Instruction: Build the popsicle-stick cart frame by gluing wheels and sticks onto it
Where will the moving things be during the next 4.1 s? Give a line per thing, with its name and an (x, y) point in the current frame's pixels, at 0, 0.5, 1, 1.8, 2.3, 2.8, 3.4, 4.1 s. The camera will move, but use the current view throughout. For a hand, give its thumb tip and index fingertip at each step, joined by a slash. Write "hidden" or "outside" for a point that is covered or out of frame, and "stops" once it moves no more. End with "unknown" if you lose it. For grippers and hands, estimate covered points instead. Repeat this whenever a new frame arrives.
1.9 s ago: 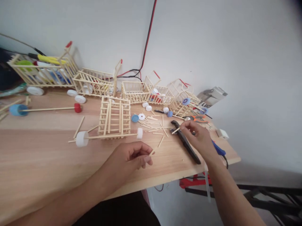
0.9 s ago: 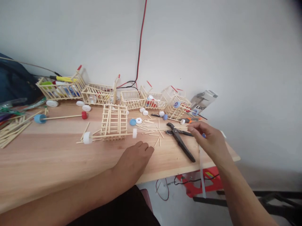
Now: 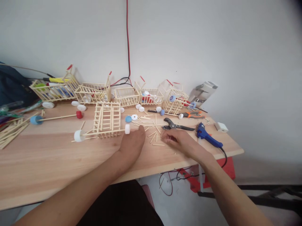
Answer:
short wooden stick pieces: hidden hidden (167, 127) (174, 125) (168, 123) hidden hidden hidden
left hand: (136, 135)/(139, 132) (137, 136)/(140, 132) (155, 140)/(159, 138) (172, 123)/(168, 125) (173, 124)/(171, 122) (169, 140)/(176, 138) stops
right hand: (166, 139)/(164, 142) (160, 137)/(159, 140) (167, 131)/(165, 129) (179, 127)/(178, 126) (191, 117)/(190, 119) (189, 97)/(189, 100) (184, 97)/(184, 100) (182, 96)/(184, 101)

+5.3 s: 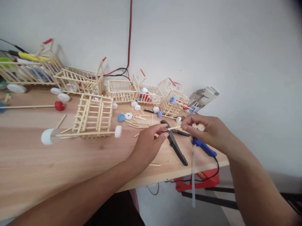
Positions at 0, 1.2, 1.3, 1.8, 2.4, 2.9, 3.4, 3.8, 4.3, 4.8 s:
longer thin wooden stick: (175, 128) (155, 142) (154, 137) (152, 134) (150, 130) (154, 140) (149, 147) (158, 133) (155, 124) hidden
left hand: (166, 134)/(169, 127) (124, 172)/(121, 174) (124, 171)/(120, 173) (122, 172)/(119, 174) (121, 172)/(119, 175) (121, 172)/(119, 174) (121, 173)/(119, 174) (120, 172)/(117, 173) stops
right hand: (183, 126)/(184, 131) (163, 149)/(163, 150) (162, 142)/(162, 143) (158, 136)/(154, 135) (157, 133)/(157, 135) (158, 145)/(159, 147) (149, 159)/(152, 159) (163, 138)/(162, 141) (160, 130)/(161, 132) (151, 137)/(151, 138)

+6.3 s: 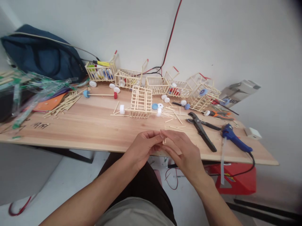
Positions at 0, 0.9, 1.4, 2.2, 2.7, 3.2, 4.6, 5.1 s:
short wooden stick pieces: (164, 140) (164, 138) (166, 147) (173, 156) (171, 168) (171, 163) (162, 158) (161, 157)
left hand: (171, 135)/(167, 139) (174, 146)/(161, 137) (178, 153)/(164, 142) (176, 165)/(166, 154) (174, 166)/(170, 164) (175, 167)/(172, 163) (168, 166)/(163, 167) (167, 165)/(162, 168)
right hand: (164, 146)/(160, 133) (164, 149)/(167, 130) (166, 153)/(162, 140) (178, 156)/(173, 152) (171, 160)/(174, 163) (171, 155)/(173, 158) (232, 139)/(230, 133) (226, 134)/(228, 124)

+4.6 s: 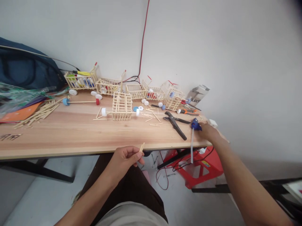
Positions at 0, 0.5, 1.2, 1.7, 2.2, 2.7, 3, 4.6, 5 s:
black cutting pliers: (174, 124) (174, 124) (174, 123) (182, 116) (154, 160) (152, 160) (151, 161) hidden hidden
short wooden stick pieces: (142, 149) (141, 148) (134, 147) (130, 143) (138, 151) (140, 155) (139, 155) (147, 174) (146, 173)
left hand: (146, 152)/(144, 157) (145, 152)/(143, 157) (137, 150)/(136, 156) (134, 146)/(133, 153) (141, 155)/(141, 161) (142, 161)/(145, 161) (142, 162)/(144, 162) (151, 180)/(150, 183) (150, 179)/(150, 181)
right hand: (199, 130)/(198, 126) (194, 126)/(195, 118) (177, 127)/(176, 118) (179, 121)/(176, 121) (157, 168)/(151, 166) (155, 169)/(150, 172) (156, 170)/(152, 175) unknown

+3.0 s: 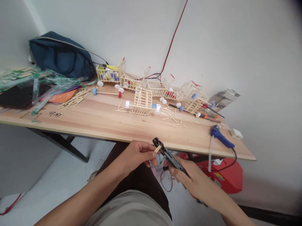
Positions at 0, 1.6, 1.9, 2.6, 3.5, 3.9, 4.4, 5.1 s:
black cutting pliers: (169, 157) hidden hidden (164, 174) (167, 176) stops
short wooden stick pieces: (157, 149) (160, 169) (159, 168) (156, 168) (160, 169) stops
left hand: (160, 156)/(161, 157) (164, 175)/(162, 178) (163, 174)/(162, 177) (160, 174)/(159, 175) (164, 174)/(160, 176) stops

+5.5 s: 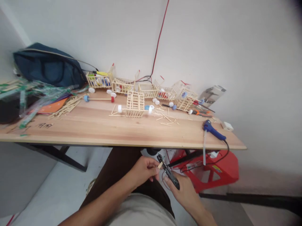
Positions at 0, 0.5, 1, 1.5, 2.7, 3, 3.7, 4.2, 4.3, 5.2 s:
short wooden stick pieces: (160, 166) (162, 167) (161, 165) (156, 161) (160, 167) (159, 167) (158, 166) (158, 167) (159, 167) (161, 167)
left hand: (164, 173)/(162, 173) (166, 173)/(165, 175) (163, 171)/(164, 172) (155, 165)/(157, 168) (164, 172)/(163, 175) (161, 173)/(162, 175) (160, 171)/(161, 174) (162, 172)/(161, 175) (160, 171)/(161, 174) (161, 171)/(164, 174)
right hand: (165, 177)/(167, 183) (167, 181)/(165, 182) (169, 176)/(167, 178) (169, 180)/(169, 182) (169, 182)/(174, 192) (168, 182)/(176, 193) (166, 179)/(170, 189) (165, 180)/(170, 189) (165, 180)/(170, 186) (170, 185)/(167, 188)

